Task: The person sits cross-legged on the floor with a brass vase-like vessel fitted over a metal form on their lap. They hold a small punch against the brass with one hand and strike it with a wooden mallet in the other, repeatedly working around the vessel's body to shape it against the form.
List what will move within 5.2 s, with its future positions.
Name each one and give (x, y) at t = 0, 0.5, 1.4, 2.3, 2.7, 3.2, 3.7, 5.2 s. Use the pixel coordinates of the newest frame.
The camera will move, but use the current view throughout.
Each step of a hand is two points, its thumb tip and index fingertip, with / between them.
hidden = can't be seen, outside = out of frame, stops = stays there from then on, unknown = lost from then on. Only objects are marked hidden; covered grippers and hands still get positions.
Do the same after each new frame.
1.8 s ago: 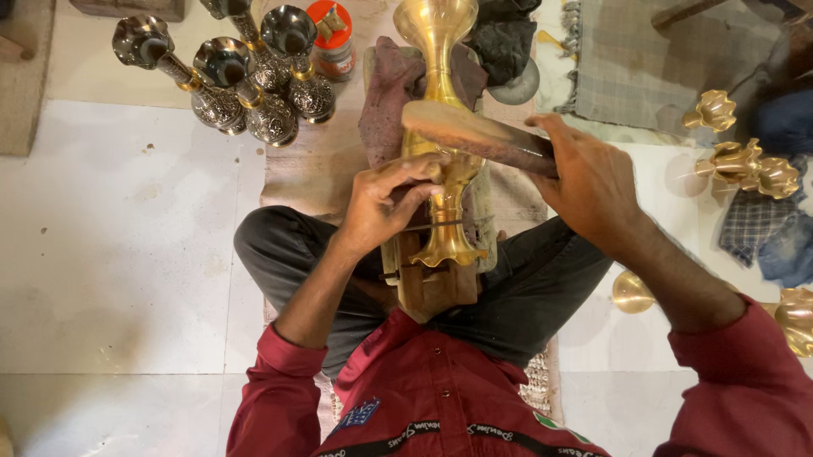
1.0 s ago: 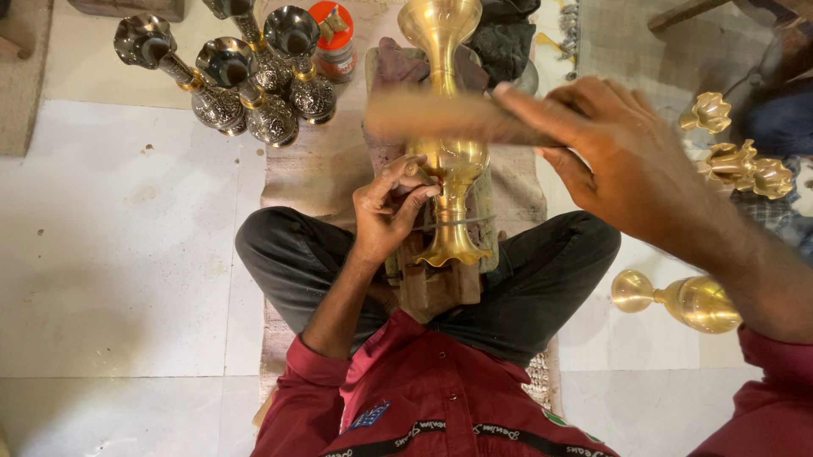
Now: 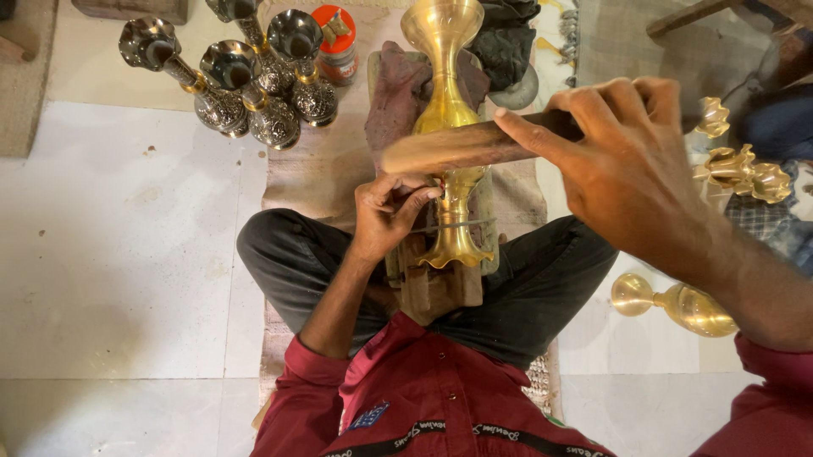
wooden paddle mallet: (483, 143) (474, 132) (487, 132) (512, 200) (514, 205) (562, 195) (633, 182) (532, 179)
small metal punch: (423, 182) (427, 178) (430, 178) (447, 144) (493, 153) (492, 162) (491, 156) (481, 156)
left hand: (439, 187)/(434, 171) (436, 191)/(427, 152) (435, 191)/(431, 156) (446, 164)/(441, 145) (488, 172)/(528, 131) (479, 180)/(521, 146) (477, 177)/(516, 137) (460, 172)/(495, 138)
right hand: (557, 143)/(503, 119) (545, 164)/(512, 114) (560, 167)/(528, 116) (514, 239)/(531, 199) (506, 242)/(525, 208) (534, 237)/(565, 199) (578, 224)/(624, 189) (553, 220)/(552, 173)

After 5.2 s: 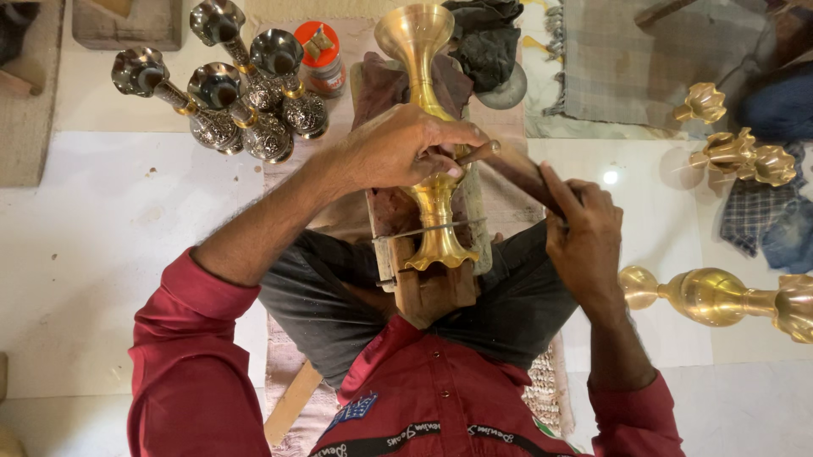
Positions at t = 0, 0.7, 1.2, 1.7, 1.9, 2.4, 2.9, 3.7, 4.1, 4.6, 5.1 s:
wooden paddle mallet: (528, 176) (667, 133) (524, 154) (565, 157) (524, 149) (500, 176) (516, 175) (570, 145) (601, 132) (572, 156) (552, 158)
small metal punch: (473, 156) (469, 153) (462, 162) (460, 162) (455, 162) (434, 140) (467, 145) (468, 148) stops
left hand: (453, 173)/(486, 137) (456, 175)/(483, 132) (439, 170)/(474, 144) (440, 174)/(468, 144) (441, 178)/(456, 145) (431, 162)/(442, 128) (463, 170)/(476, 132) (459, 170)/(477, 127) (466, 166)/(485, 124) (467, 168)/(488, 129) (462, 168)/(488, 131)
right hand: (553, 216)/(547, 169) (585, 184)/(642, 143) (553, 206)/(554, 149) (561, 188)/(593, 143) (560, 188)/(562, 138) (535, 222)/(531, 173) (537, 214)/(538, 169) (581, 186)/(591, 135) (580, 188)/(608, 136) (579, 194)/(593, 154) (575, 198)/(586, 161)

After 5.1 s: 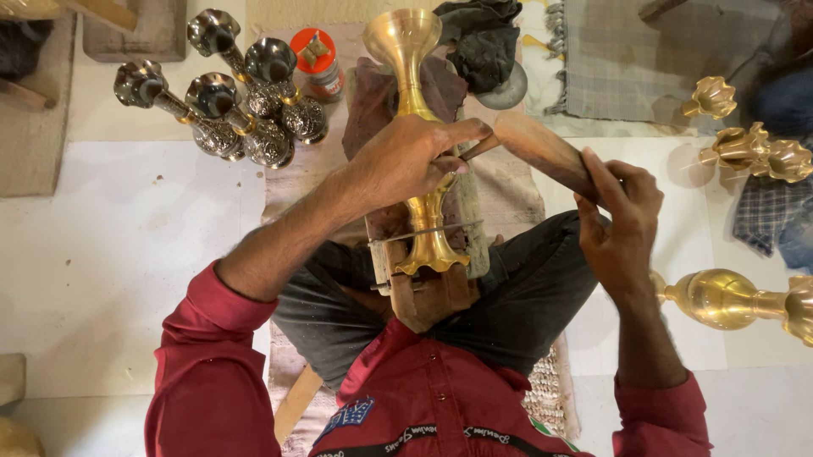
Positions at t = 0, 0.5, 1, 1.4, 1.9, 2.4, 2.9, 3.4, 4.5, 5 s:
wooden paddle mallet: (554, 157) (552, 158) (528, 154) (586, 118) (547, 134) (525, 135) (537, 139) (504, 161) (542, 102) (571, 94)
small metal punch: (473, 152) (473, 150) (459, 149) (461, 148) (464, 150) (467, 151) (469, 153) (449, 148) (447, 150) (452, 153)
left hand: (463, 170)/(487, 133) (464, 171)/(485, 133) (449, 174)/(468, 131) (449, 171)/(467, 123) (459, 172)/(472, 129) (455, 173)/(475, 130) (455, 179)/(476, 135) (442, 170)/(455, 126) (441, 172)/(448, 136) (445, 175)/(455, 133)
right hand: (579, 198)/(588, 160) (569, 204)/(581, 160) (569, 196)/(562, 151) (568, 174)/(595, 123) (558, 182)/(566, 139) (557, 179)/(562, 134) (556, 182)/(571, 138) (532, 206)/(532, 157) (540, 158)/(564, 92) (545, 157)/(570, 105)

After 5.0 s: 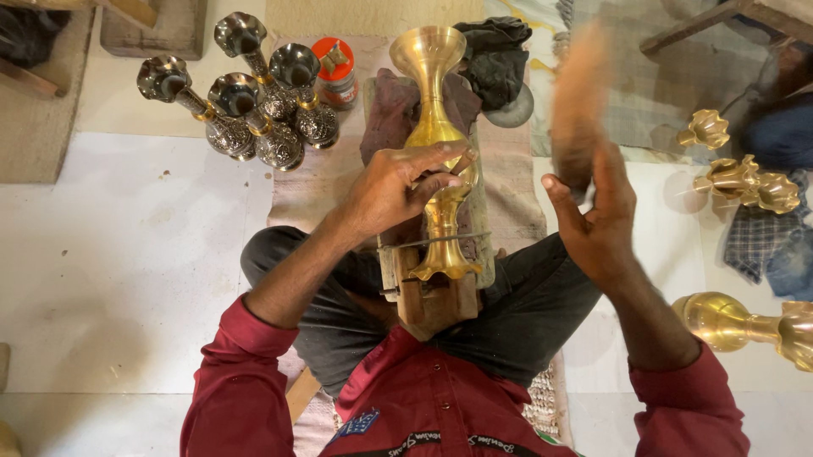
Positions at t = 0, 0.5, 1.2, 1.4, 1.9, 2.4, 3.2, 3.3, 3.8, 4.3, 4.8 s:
wooden paddle mallet: (578, 117) (569, 139) (526, 150) (504, 165) (486, 148) (482, 142) (535, 129) (486, 146) (491, 147) (491, 162) (493, 120)
small metal punch: (460, 166) (462, 168) (456, 163) (441, 168) (432, 173) (437, 169) (446, 170) (440, 172) (444, 172) (435, 165) (433, 166)
left hand: (451, 187)/(464, 147) (453, 186)/(468, 146) (446, 182)/(459, 148) (432, 183)/(438, 146) (432, 183)/(439, 165) (433, 183)/(442, 152) (436, 185)/(444, 150) (435, 187)/(443, 160) (441, 187)/(449, 158) (429, 181)/(436, 146) (426, 182)/(428, 148)
right hand: (549, 176)/(577, 127) (552, 179)/(580, 126) (552, 202)/(561, 150) (538, 207)/(535, 157) (554, 173)/(526, 136) (549, 170)/(527, 128) (547, 178)/(570, 121) (545, 173)/(530, 136) (550, 182)/(540, 143) (544, 203)/(527, 159) (538, 174)/(539, 111)

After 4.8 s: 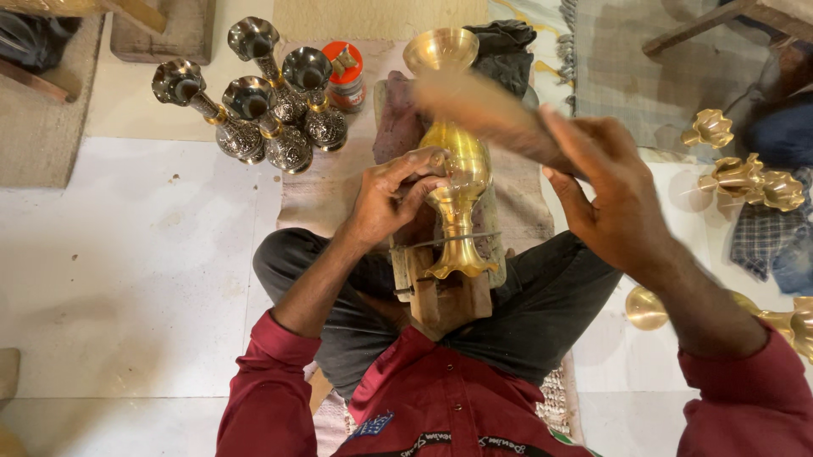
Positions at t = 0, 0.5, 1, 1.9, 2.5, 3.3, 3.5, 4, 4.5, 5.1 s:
wooden paddle mallet: (502, 121) (472, 141) (469, 150) (496, 142) (482, 162) (553, 211) (511, 237) (500, 238) (509, 227) (476, 233)
small metal punch: (440, 168) (438, 172) (439, 178) (447, 174) (422, 191) (393, 210) (410, 227) (410, 229) (422, 239) (428, 254)
left hand: (433, 183)/(435, 149) (437, 185)/(441, 159) (437, 188)/(442, 172) (437, 189)/(449, 160) (435, 185)/(451, 176) (385, 205)/(367, 176) (417, 229)/(404, 207) (416, 225)/(403, 207) (425, 239)/(415, 218) (431, 256)/(421, 235)
right hand: (547, 173)/(549, 111) (539, 175)/(515, 129) (544, 173)/(520, 133) (547, 183)/(549, 126) (554, 187)/(539, 150) (514, 252)/(521, 245) (477, 283)/(489, 265) (477, 273)/(481, 257) (469, 269)/(470, 260) (462, 287)/(460, 264)

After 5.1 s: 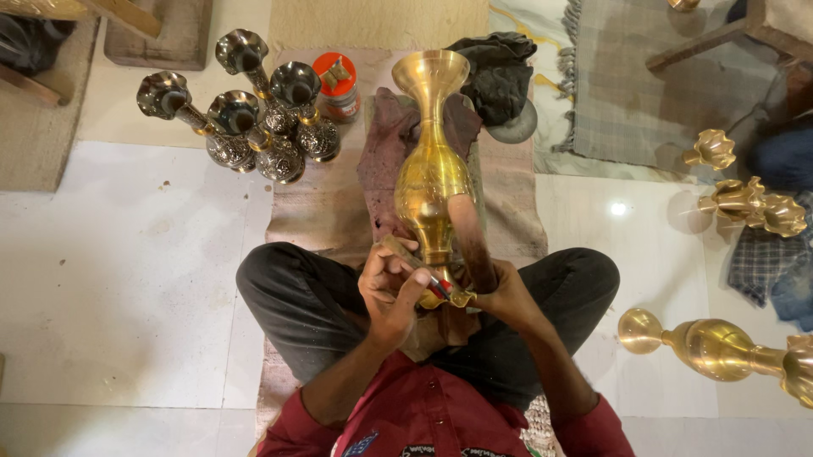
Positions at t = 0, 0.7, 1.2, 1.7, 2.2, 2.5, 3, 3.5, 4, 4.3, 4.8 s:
wooden paddle mallet: (471, 245) (503, 243) (497, 249) (559, 238) (570, 229) (540, 226) (544, 211) (541, 192) (606, 208) (605, 196) (518, 200)
small metal punch: (419, 268) (497, 181) (493, 201) (494, 202) (494, 194) (491, 197) (492, 199) (489, 191) (485, 198) (484, 194) (476, 192)
left hand: (422, 270)/(412, 248) (488, 203)/(516, 163) (479, 217)/(514, 197) (478, 214)/(516, 197) (478, 210)/(505, 187) (480, 215)/(516, 188) (480, 215)/(523, 190) (474, 207)/(512, 176) (471, 213)/(515, 187) (466, 213)/(508, 177) (468, 211)/(497, 175)
right hand: (455, 300)/(453, 276) (487, 275)/(500, 268) (484, 281)/(494, 277) (521, 261)/(528, 261) (527, 252)/(535, 247) (514, 261)/(523, 252) (524, 233)/(534, 233) (529, 228)/(545, 225) (527, 229)/(532, 232) (540, 222)/(551, 220) (526, 236)/(541, 222)

